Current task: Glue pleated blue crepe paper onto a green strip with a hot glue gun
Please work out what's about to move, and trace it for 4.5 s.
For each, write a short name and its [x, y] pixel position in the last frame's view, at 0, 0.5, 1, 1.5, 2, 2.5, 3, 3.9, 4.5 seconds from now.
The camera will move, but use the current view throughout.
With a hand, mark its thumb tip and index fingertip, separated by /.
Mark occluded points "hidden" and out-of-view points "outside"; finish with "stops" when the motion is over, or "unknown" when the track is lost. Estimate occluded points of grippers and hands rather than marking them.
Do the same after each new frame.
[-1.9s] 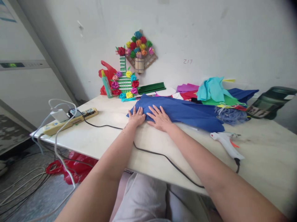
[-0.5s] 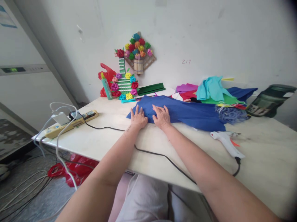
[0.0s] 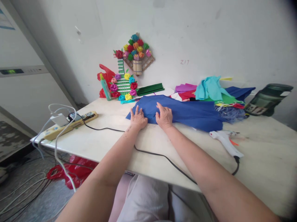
left hand: [146, 117]/[144, 111] [147, 116]/[145, 109] [149, 113]/[145, 105] [148, 113]/[143, 107] unknown
right hand: [157, 113]/[157, 103] [162, 109]/[164, 106] [158, 114]/[161, 103] [159, 122]/[155, 117] [157, 123]/[155, 118] [157, 123]/[154, 117] [156, 123]/[153, 118] [159, 122]/[156, 118] [161, 121]/[160, 118]

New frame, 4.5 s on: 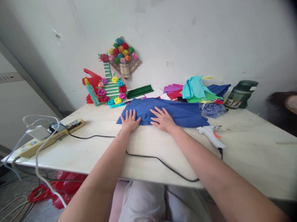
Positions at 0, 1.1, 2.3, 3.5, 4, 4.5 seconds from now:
blue crepe paper sheet: [163, 112] [162, 113] [160, 112] [159, 106] [157, 104] hidden
left hand: [140, 118]/[134, 111] [140, 117]/[134, 110] [163, 123]/[163, 114] [158, 110]/[159, 115] [151, 106]/[148, 111] unknown
right hand: [152, 123]/[150, 120] [153, 123]/[153, 119] [165, 115]/[167, 111] [171, 106]/[170, 103] [173, 114]/[172, 111] [171, 116]/[169, 108]

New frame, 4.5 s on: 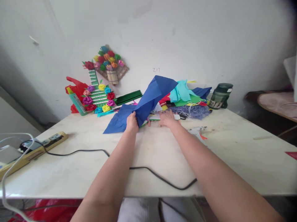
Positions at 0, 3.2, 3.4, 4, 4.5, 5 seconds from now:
blue crepe paper sheet: hidden [145, 111] [145, 109] [141, 96] [149, 99] [146, 104]
white and green lute-shaped craft with pink pegs: [153, 118] [153, 121] [153, 120] [149, 120] [145, 124] [145, 126]

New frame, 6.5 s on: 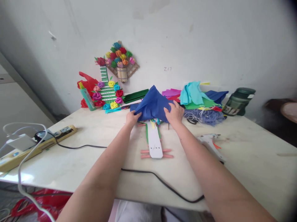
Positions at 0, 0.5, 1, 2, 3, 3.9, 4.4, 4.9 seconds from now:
right hand: [166, 108]/[168, 104] [167, 115]/[176, 109] [175, 109]/[175, 106] [173, 109]/[175, 103] [157, 119]/[160, 115] [158, 119]/[158, 119] [162, 111]/[164, 115] [161, 114]/[162, 114]

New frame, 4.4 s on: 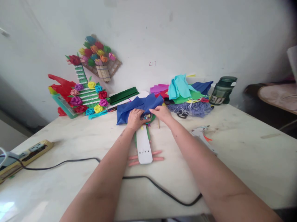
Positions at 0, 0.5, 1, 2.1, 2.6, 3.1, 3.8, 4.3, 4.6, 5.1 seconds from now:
left hand: [150, 120]/[146, 112] [147, 117]/[145, 113] [144, 116]/[141, 111] [139, 111]/[139, 112] [138, 110]/[138, 113] [139, 111]/[139, 114] [139, 110]/[139, 114] [138, 112]/[138, 116] stops
right hand: [150, 110]/[153, 113] [150, 112]/[151, 112] [149, 112]/[149, 117] [139, 120]/[137, 119] [137, 124]/[137, 120] [139, 118]/[138, 118] [139, 123]/[139, 123] [136, 124]/[137, 123] [131, 128]/[129, 123] [130, 125]/[131, 123]

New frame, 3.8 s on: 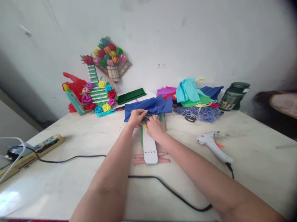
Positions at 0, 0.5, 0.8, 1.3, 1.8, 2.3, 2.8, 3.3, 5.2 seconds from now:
right hand: [147, 123]/[147, 124] [145, 124]/[145, 123] [140, 128]/[137, 123] [139, 125]/[139, 123] [145, 125]/[145, 125] [147, 119]/[146, 120] [142, 125]/[141, 123] [146, 120]/[145, 122] [156, 117]/[153, 109]

